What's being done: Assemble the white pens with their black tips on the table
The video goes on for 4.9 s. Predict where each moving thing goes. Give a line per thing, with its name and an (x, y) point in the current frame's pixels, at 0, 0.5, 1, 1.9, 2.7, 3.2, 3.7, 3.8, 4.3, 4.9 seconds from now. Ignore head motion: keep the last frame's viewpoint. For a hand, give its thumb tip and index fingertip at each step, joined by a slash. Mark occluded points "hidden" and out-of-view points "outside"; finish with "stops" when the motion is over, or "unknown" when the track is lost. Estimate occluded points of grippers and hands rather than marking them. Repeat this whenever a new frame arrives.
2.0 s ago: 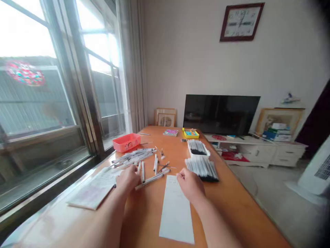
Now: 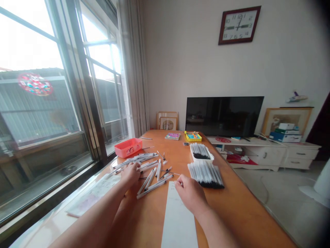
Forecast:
thin pen refill: (176, 174) (176, 174) (176, 174) (176, 174) (176, 174) (176, 174) (171, 173) (171, 173) (169, 163) (163, 157)
left hand: (138, 170)/(140, 168) (147, 179)/(150, 177) (126, 178)/(129, 176) (137, 176)/(136, 177) (143, 169)/(143, 169) (145, 171)/(146, 170) (145, 173)/(147, 170) (145, 173)/(147, 170) (146, 175)/(148, 172) (151, 175)/(151, 174)
right hand: (178, 182)/(180, 188) (178, 183)/(180, 189) (178, 183)/(180, 189) (178, 182)/(178, 187) (184, 179)/(182, 181) (176, 178)/(176, 178) (177, 175)/(176, 176) (176, 175)/(175, 176) (176, 167)/(176, 167) (174, 154)/(175, 148)

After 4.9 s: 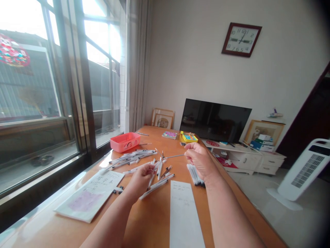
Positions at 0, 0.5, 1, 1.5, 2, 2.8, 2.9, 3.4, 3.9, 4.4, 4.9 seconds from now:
white pen barrel: (153, 167) (155, 172) (155, 169) (152, 165) (150, 165) (157, 168) (158, 167) (159, 168) stops
right hand: (187, 154)/(186, 149) (185, 158)/(185, 153) (175, 154)/(176, 158) (170, 165)/(169, 167) (166, 168)/(165, 167) (169, 162)/(169, 161) (169, 163)/(168, 162) (168, 164)/(166, 163) (168, 167)/(166, 165) (167, 162)/(170, 168) (167, 161)/(169, 166)

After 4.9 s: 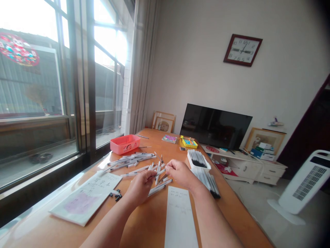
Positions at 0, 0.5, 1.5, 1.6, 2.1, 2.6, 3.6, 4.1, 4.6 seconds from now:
white pen barrel: (159, 174) (159, 173) (159, 172) (159, 173) (159, 172) (159, 175) (145, 165) (141, 165) (142, 165)
left hand: (156, 179)/(158, 177) (156, 178)/(159, 176) (156, 178)/(159, 176) (156, 178)/(159, 175) (158, 178)/(160, 177) (160, 180)/(159, 186) (149, 167)/(147, 171) (146, 165)/(144, 169) (146, 165)/(144, 170)
right hand: (166, 166)/(168, 171) (167, 163)/(168, 171) (167, 162)/(169, 172) (167, 162)/(166, 171) (167, 161)/(166, 170) (165, 164)/(165, 171) (170, 175)/(169, 177) (166, 179)/(168, 180) (165, 177)/(165, 173)

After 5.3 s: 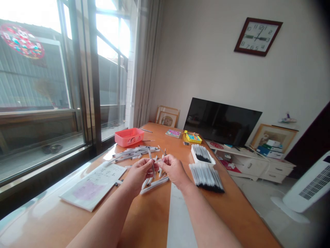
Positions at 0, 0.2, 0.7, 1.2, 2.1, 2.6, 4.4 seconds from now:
white pen barrel: (152, 161) (148, 164) (148, 166) (152, 165) (153, 165) (154, 167) hidden
left hand: (154, 160)/(153, 164) (148, 157)/(147, 159) (146, 156)/(144, 158) (150, 157)/(146, 161) (152, 159)/(149, 163) (151, 157)/(149, 157) (155, 161)/(153, 162)
right hand: (159, 163)/(162, 164) (157, 167)/(159, 167) (153, 174)/(153, 177) (154, 170)/(156, 171) (156, 171)/(159, 174) (157, 170)/(157, 171) unknown

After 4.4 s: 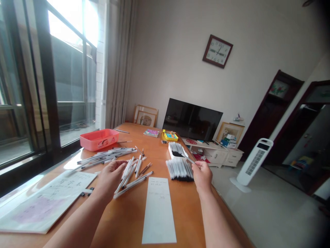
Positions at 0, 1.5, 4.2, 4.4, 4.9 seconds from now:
white pen barrel: (129, 175) (129, 175) (166, 170) (169, 166) (168, 165)

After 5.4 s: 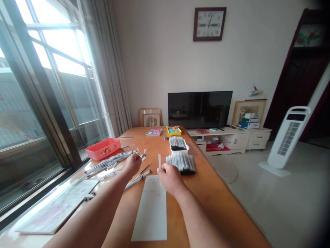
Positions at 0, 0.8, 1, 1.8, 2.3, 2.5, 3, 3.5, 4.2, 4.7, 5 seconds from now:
white pen barrel: (160, 164) (150, 174) (152, 173) (158, 163) (163, 157) (164, 156) (162, 158) (145, 172) stops
thin pen refill: (140, 153) (143, 154) (147, 157) hidden hidden hidden hidden hidden hidden hidden hidden
small pen tip: hidden hidden hidden hidden hidden hidden (145, 148) (138, 161) (137, 165) stops
left hand: (144, 160)/(143, 162) (147, 154)/(144, 150) (151, 158)/(149, 154) (142, 153)/(141, 154) (146, 153)/(145, 154) (147, 154)/(145, 155) (147, 149)/(146, 147) (134, 163)/(136, 160) (136, 166)/(138, 164) stops
right hand: (160, 170)/(161, 177) (152, 180)/(153, 187) (154, 179)/(155, 185) (159, 170)/(161, 177) (164, 163)/(164, 168) (166, 163)/(165, 168) (165, 164)/(164, 172) (148, 179)/(147, 184) (148, 181)/(147, 186) (149, 180)/(148, 184) (150, 178)/(148, 178)

